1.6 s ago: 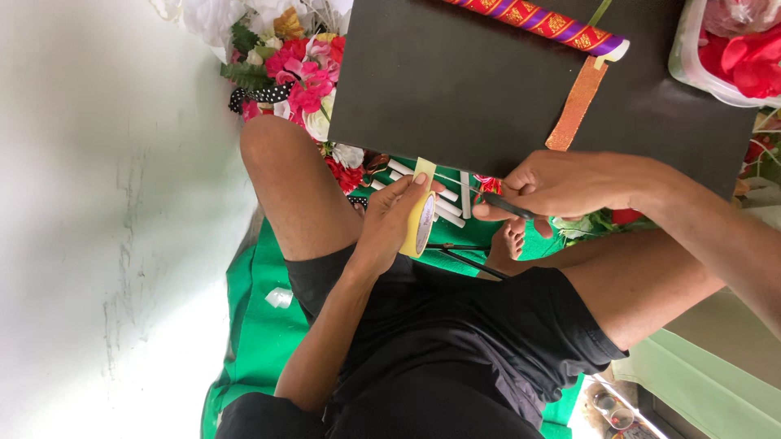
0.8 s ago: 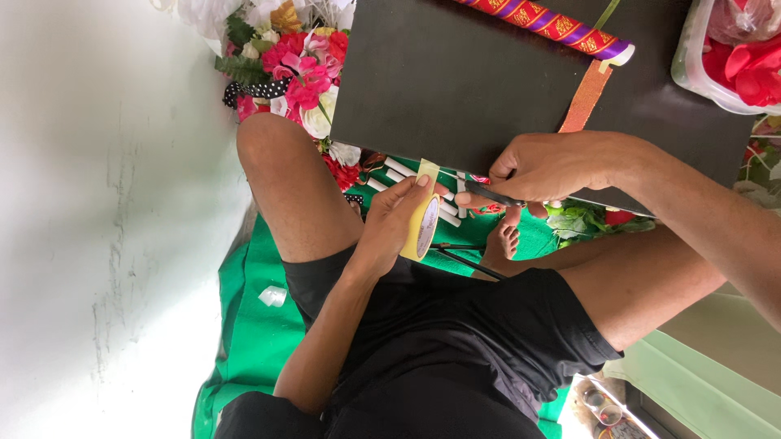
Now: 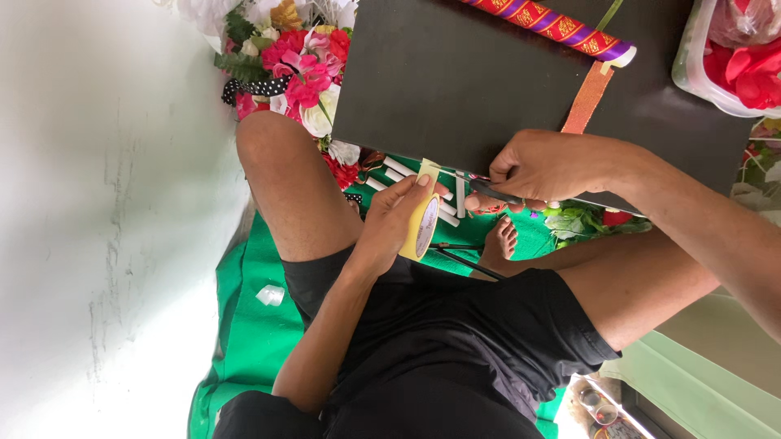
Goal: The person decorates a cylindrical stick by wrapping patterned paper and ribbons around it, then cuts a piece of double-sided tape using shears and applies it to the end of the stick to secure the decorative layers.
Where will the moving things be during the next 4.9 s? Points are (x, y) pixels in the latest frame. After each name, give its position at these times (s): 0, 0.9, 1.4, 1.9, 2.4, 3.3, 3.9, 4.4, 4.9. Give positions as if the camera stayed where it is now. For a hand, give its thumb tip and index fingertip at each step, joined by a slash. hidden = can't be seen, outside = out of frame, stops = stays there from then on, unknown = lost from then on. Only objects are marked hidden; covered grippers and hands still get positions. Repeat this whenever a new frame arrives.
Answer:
yellow tape roll: (421, 227) (442, 221) stops
black-handled scissors: (481, 187) (471, 136) (460, 138) (470, 140) (516, 186) (505, 187) stops
left hand: (431, 178)/(444, 193) (452, 182)/(464, 185) (456, 177)/(469, 180) (458, 176)/(470, 177) (452, 181)/(472, 190) stops
right hand: (486, 196)/(511, 208) (477, 156)/(489, 148) (473, 159)/(488, 148) (483, 166)/(501, 152) (502, 210)/(574, 205) (504, 204)/(553, 203) (485, 208)/(552, 207) (509, 204)/(552, 201) (500, 204)/(554, 204)

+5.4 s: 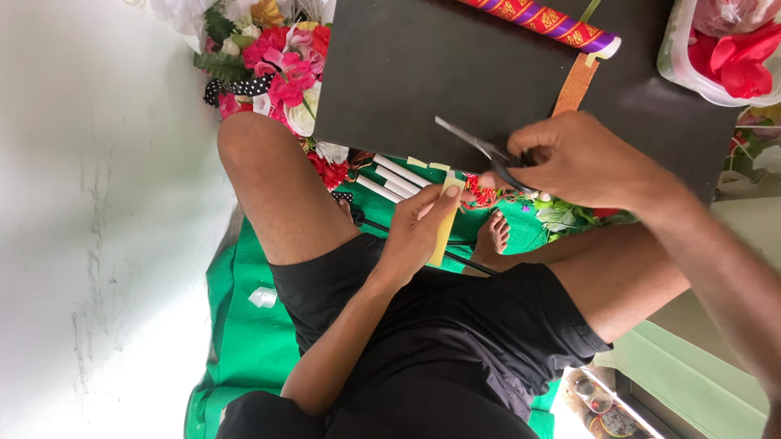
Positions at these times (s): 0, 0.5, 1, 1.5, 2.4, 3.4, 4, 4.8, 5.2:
yellow tape roll: (444, 227) (452, 221) (452, 222) (451, 222) (451, 223) (451, 223) (445, 238) (473, 224) (473, 223)
black-handled scissors: (488, 151) (473, 140) (469, 138) (486, 149) (516, 196) (515, 194) (521, 201) (504, 146) (495, 143)
left hand: (455, 189)/(473, 198) (462, 181)/(473, 187) (463, 177)/(475, 182) (455, 181)/(466, 186) (460, 182)/(475, 202) (457, 183)/(476, 199) (456, 198)/(475, 215) (483, 183)/(496, 188) (485, 181)/(492, 196)
right hand: (483, 177)/(539, 182) (485, 160)/(496, 149) (483, 162)/(495, 156) (502, 173)/(511, 163) (497, 209)/(551, 231) (498, 214)/(545, 225) (511, 216)/(578, 213) (517, 164)/(534, 175) (498, 170)/(527, 174)

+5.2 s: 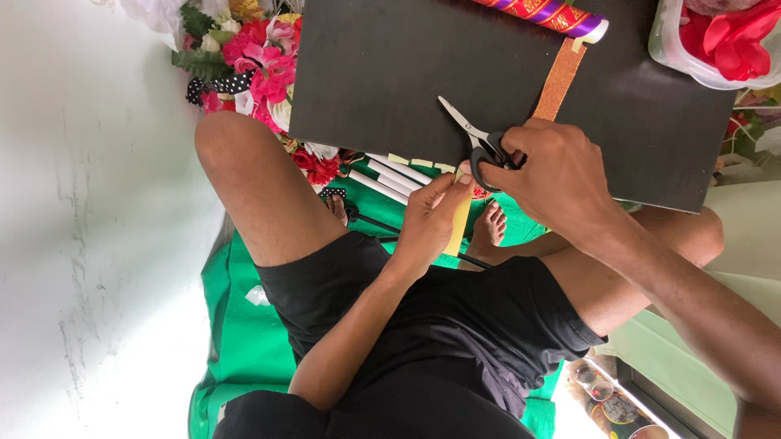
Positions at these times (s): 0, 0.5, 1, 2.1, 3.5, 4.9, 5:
yellow tape roll: (459, 221) (458, 223) (457, 224) (456, 224) (469, 237) (481, 224) (482, 224)
black-handled scissors: (480, 138) (491, 141) (526, 191) (522, 194) (543, 185) (514, 147) (513, 146)
left hand: (470, 178)/(478, 193) (467, 181)/(479, 187) (465, 184)/(471, 206) (466, 183)/(483, 201) (484, 198)/(501, 210) (497, 185)/(505, 188) (496, 188)/(504, 191)
right hand: (483, 166)/(514, 168) (502, 164)/(520, 153) (514, 223)/(591, 206) (509, 214)/(568, 225) (526, 210)/(607, 191) (527, 169)/(546, 168) (524, 170)/(546, 169)

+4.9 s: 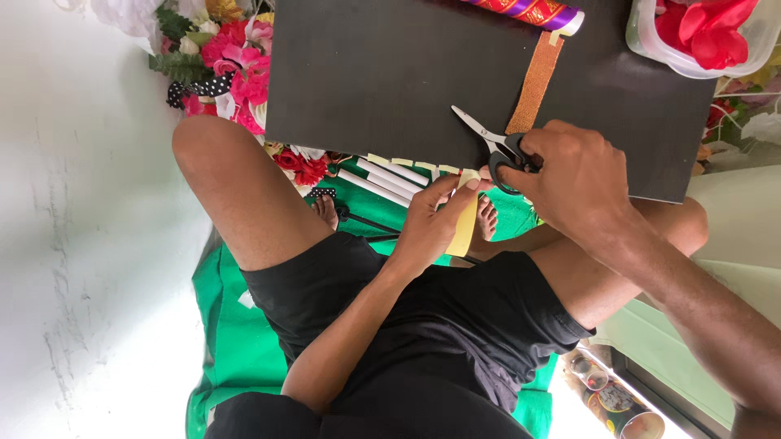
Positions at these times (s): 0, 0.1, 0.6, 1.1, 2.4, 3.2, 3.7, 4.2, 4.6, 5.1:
yellow tape roll: (464, 221) (465, 221) (463, 223) (461, 224) (459, 224) (474, 248) (478, 250) (482, 253) (475, 254) (481, 241)
black-handled scissors: (495, 143) (495, 141) (518, 182) (543, 203) (530, 194) (502, 188) (504, 187) (504, 196) (507, 203) (512, 170)
left hand: (478, 181)/(486, 184) (478, 184)/(485, 187) (472, 183)/(493, 190) (472, 185)/(491, 196) (473, 182)/(491, 198) (501, 207)/(510, 212) (502, 207)/(512, 214) (518, 249)/(507, 224) (507, 242)/(500, 227) (506, 220)/(511, 219)
right hand: (509, 164)/(528, 163) (506, 165)/(528, 163) (513, 215)/(575, 203) (521, 222)/(578, 239) (517, 218)/(574, 220) (509, 206)/(506, 205) (513, 206)/(510, 205) (508, 209)/(512, 208) (515, 214)/(517, 213) (526, 186)/(527, 186)

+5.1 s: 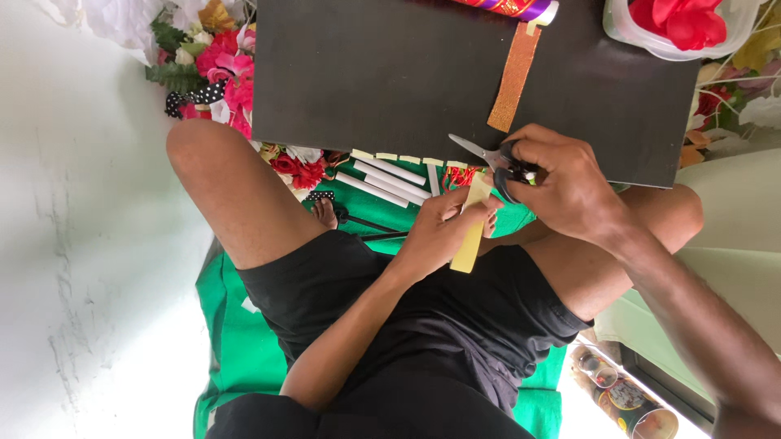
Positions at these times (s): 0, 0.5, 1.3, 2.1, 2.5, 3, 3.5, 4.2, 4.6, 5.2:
yellow tape roll: (470, 233) (471, 224) (471, 222) (472, 222) (473, 224) (474, 224) (473, 225) (472, 225) (448, 259) (327, 87)
black-handled scissors: (497, 161) (485, 156) (485, 149) (504, 146) (563, 186) (550, 185) (534, 180) (533, 181) (562, 193) (607, 130)
left hand: (493, 211)/(498, 210) (491, 181)/(501, 200) (484, 178)/(496, 191) (492, 178)/(504, 188) (484, 177)/(504, 189) (484, 179)/(507, 194) (483, 180)/(504, 196) (482, 180)/(503, 198) (469, 218)/(486, 236) (333, 26)/(325, 56)
right hand: (511, 177)/(512, 176) (499, 170)/(502, 165) (495, 164)/(502, 165) (514, 159)/(525, 155) (551, 218)/(622, 203) (536, 206)/(589, 227) (521, 200)/(577, 216) (520, 212)/(578, 208) (550, 218)/(620, 195) (599, 154)/(633, 158)

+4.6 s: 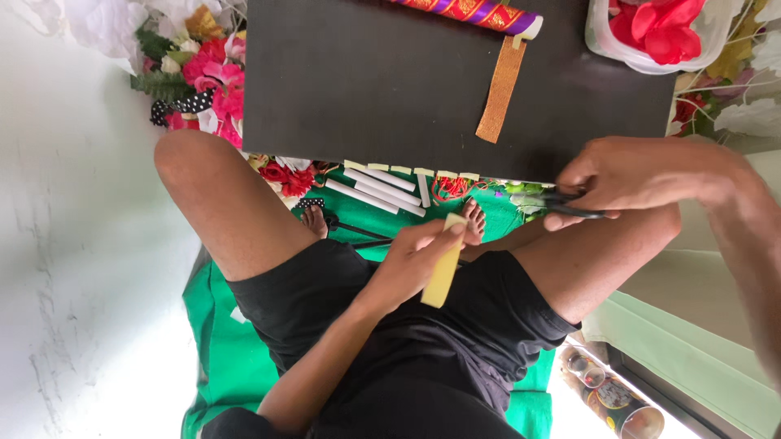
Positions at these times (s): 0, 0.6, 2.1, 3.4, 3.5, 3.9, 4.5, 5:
yellow tape roll: (442, 266) (321, 97) (313, 83) stops
black-handled scissors: (553, 202) (593, 140) (595, 153) stops
red and purple wrapped stick: (467, 9) (467, 9) (439, 18) (458, 69) (466, 70) (491, 52) (498, 59) (498, 63)
orange glitter ribbon strip: (500, 89) (500, 89) (510, 67) (524, 29) (522, 32) (528, 29) (540, 37) (539, 37)
left hand: (462, 226)/(478, 244) (328, 39)/(320, 67) (522, 23)/outside (496, 13)/(506, 23) (498, 16)/(506, 31) outside/(508, 48) (529, 12)/(521, 64) (531, 2)/(521, 69)
right hand: (540, 225)/(607, 203) (586, 163)/(617, 166) (561, 247)/(568, 248) (523, 30)/(520, 31) (522, 28)/(522, 35) (526, 26)/(528, 39) (532, 31)/(539, 52) (534, 33)/(543, 60)

